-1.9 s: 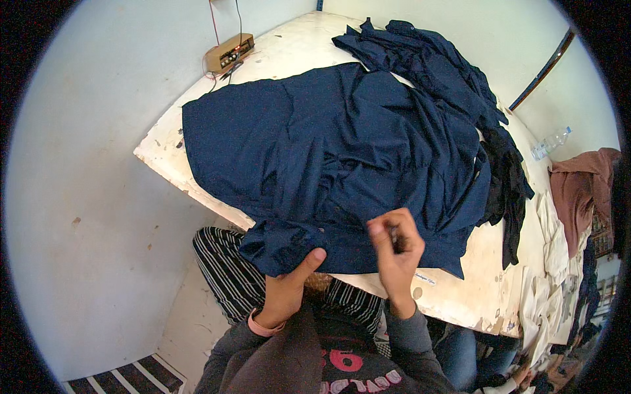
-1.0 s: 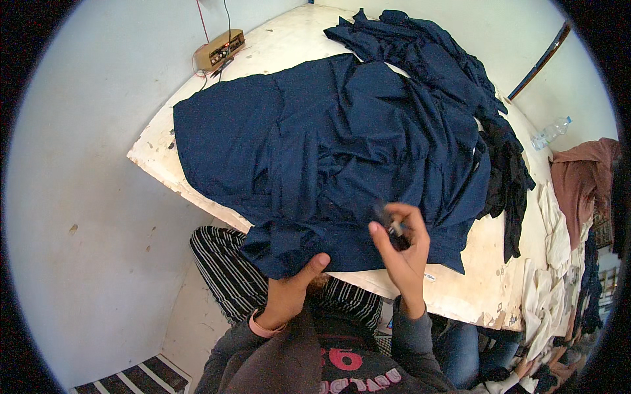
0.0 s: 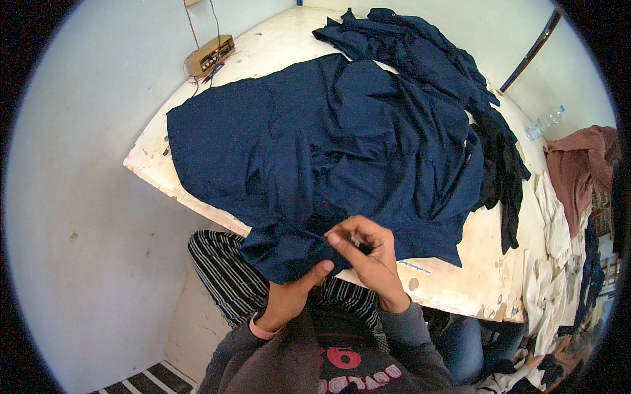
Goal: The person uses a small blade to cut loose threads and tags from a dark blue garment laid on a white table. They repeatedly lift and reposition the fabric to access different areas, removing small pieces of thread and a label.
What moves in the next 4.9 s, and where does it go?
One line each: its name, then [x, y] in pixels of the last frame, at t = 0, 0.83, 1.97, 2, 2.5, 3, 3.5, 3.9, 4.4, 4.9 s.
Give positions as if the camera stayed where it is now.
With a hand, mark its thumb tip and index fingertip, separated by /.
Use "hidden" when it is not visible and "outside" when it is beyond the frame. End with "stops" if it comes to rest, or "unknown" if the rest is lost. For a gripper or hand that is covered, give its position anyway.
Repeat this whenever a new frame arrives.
black thread snips: [362, 245] [353, 261] [356, 250] [353, 252] [328, 236] [345, 249] [367, 238] [357, 266] [372, 272] [349, 264]
left hand: [326, 261]/[317, 246] [322, 267]/[316, 251] [275, 241]/[292, 230] [269, 236]/[292, 225] [272, 239]/[300, 223] [290, 254]/[314, 251] [280, 240]/[305, 237] [300, 272]/[299, 267] [307, 268]/[305, 272] [311, 268]/[304, 268]
right hand: [327, 238]/[330, 233] [324, 263]/[328, 240] [333, 241]/[338, 240] [334, 243]/[342, 237] [316, 245]/[324, 227] [308, 251]/[312, 239] [331, 230]/[331, 217] [316, 282]/[319, 271] [345, 291]/[355, 258] [332, 274]/[339, 255]

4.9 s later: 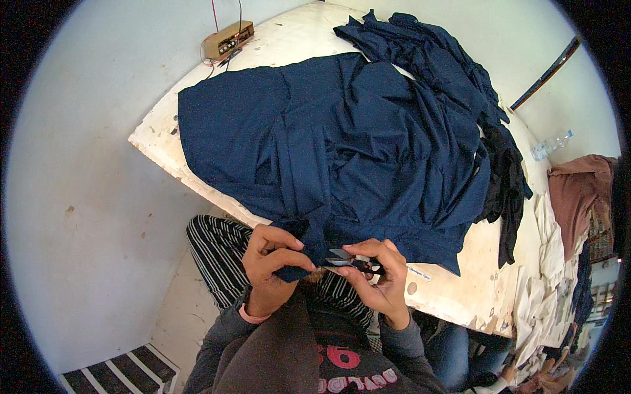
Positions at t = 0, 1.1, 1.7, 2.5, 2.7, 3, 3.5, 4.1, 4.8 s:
black thread snips: [355, 262] [369, 242] [357, 248] [358, 286] [351, 302] [388, 272] [353, 257] [347, 257] [387, 275]
left hand: [316, 262]/[311, 261] [306, 235]/[307, 228] [308, 239]/[309, 230] [330, 247]/[324, 248] [331, 248]/[324, 251] [329, 243]/[322, 247] [329, 239]/[322, 244] [330, 241]/[323, 244] [336, 287]/[347, 278]
right hand: [337, 271]/[347, 251] [347, 236]/[357, 229] [337, 251]/[349, 236] [346, 288]/[339, 271] [342, 304]/[334, 284] [353, 280]/[374, 255] [353, 266]/[357, 245] [360, 265]/[357, 246] [349, 274]/[358, 264]

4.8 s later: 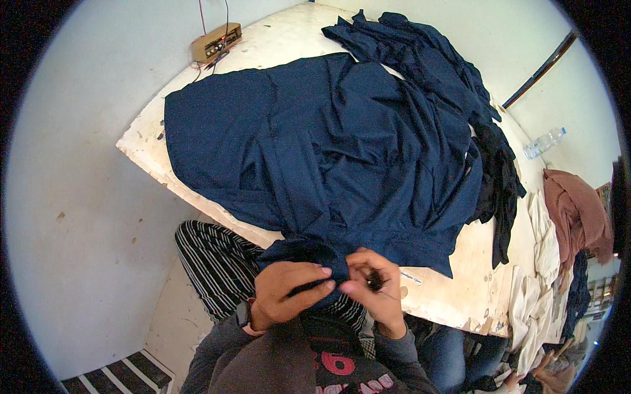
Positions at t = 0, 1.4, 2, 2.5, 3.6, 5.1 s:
black thread snips: [375, 281] [351, 260] [378, 262] [346, 251] [337, 284] [334, 257]
left hand: [322, 293]/[333, 285] [324, 256]/[322, 244] [322, 254]/[312, 242] [324, 256]/[317, 245] [310, 260]/[313, 249] [305, 250]/[310, 240]
right hand: [336, 280]/[345, 270] [330, 253]/[338, 236] [352, 257]/[365, 237] [342, 257]/[347, 245] [328, 278]/[329, 250] [327, 262]/[331, 246]

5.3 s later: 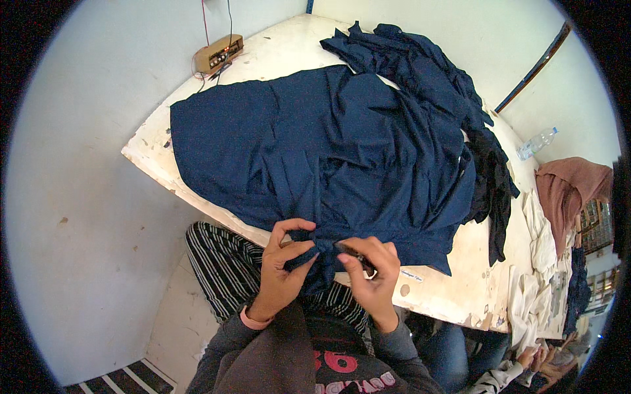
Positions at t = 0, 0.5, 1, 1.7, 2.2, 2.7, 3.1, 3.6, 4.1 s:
dark blue shirt: [324, 164] [328, 164] [319, 162] [313, 158] [321, 160] [332, 155] [329, 155] [320, 159] [319, 160]
black thread snips: [360, 261] [327, 242] [303, 238] [338, 250] [355, 240] [378, 245] [339, 285] [325, 285] [309, 292]
left hand: [317, 255]/[316, 245] [265, 246]/[253, 220] [249, 244]/[240, 216] [252, 234]/[238, 216] [244, 254]/[251, 230] [299, 276]/[300, 274] [314, 279]/[308, 266] [289, 265]/[292, 245] [298, 274]/[279, 251]
right hand: [338, 257]/[343, 243] [292, 250]/[303, 237] [277, 237]/[281, 228] [310, 233]/[321, 226] [317, 232]/[324, 228] [339, 237]/[348, 236] [322, 280]/[316, 254] [316, 270]/[311, 247] [309, 286]/[303, 257]

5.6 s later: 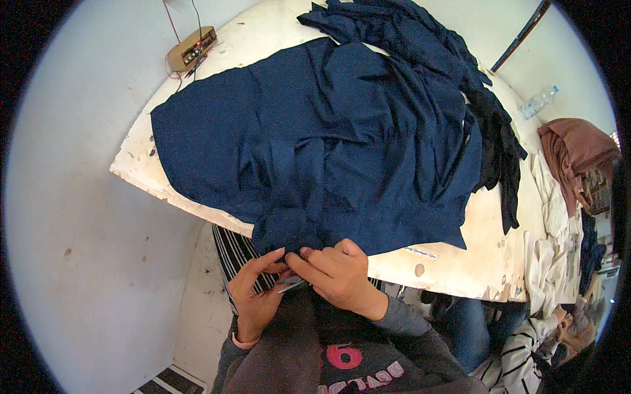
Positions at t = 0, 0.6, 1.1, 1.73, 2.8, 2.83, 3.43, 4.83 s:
black thread snips: [293, 284] [344, 257] [375, 239] [376, 231] [357, 230] [353, 229] [342, 232] [388, 295]
left hand: [288, 277]/[278, 250] [291, 285]/[284, 269] [200, 206]/[170, 184] [318, 214]/[311, 184] [294, 232]/[286, 215] [300, 234]/[292, 219] [317, 230]/[312, 227] [315, 259]/[306, 220]
right hand: [303, 272]/[288, 256] [298, 294]/[282, 286] [366, 243]/[370, 216] [358, 242]/[366, 219] [362, 236]/[363, 225] [359, 236]/[360, 226] [348, 239]/[350, 229] [379, 300]/[367, 290]

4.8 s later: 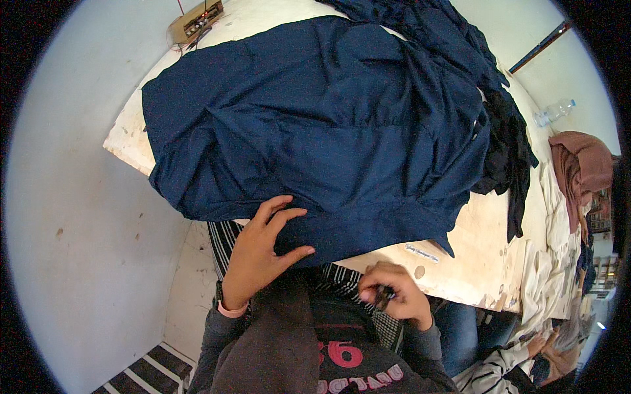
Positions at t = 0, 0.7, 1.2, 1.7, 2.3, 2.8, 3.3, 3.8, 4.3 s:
dark blue shirt: [319, 133] [323, 132] [314, 133] [305, 137] [304, 138] [306, 138] [306, 137] [307, 137] [309, 132]
black thread snips: [383, 296] [318, 239] [345, 302] [316, 257] [328, 235] [309, 248] [299, 234] [300, 230] [357, 238]
left hand: [309, 251]/[302, 209] [312, 245]/[281, 181] [234, 235]/[193, 197] [270, 245]/[266, 240] [273, 252]/[278, 243] [278, 258]/[283, 245] [283, 260]/[278, 227] [283, 262]/[281, 228] [277, 247]/[239, 200]
right hand: [373, 301]/[360, 289] [329, 243]/[323, 226] [339, 298]/[335, 285] [307, 272]/[309, 244] [309, 239]/[318, 223] [300, 251]/[308, 242] [287, 242]/[296, 228] [285, 235]/[295, 228] [328, 239]/[331, 220]

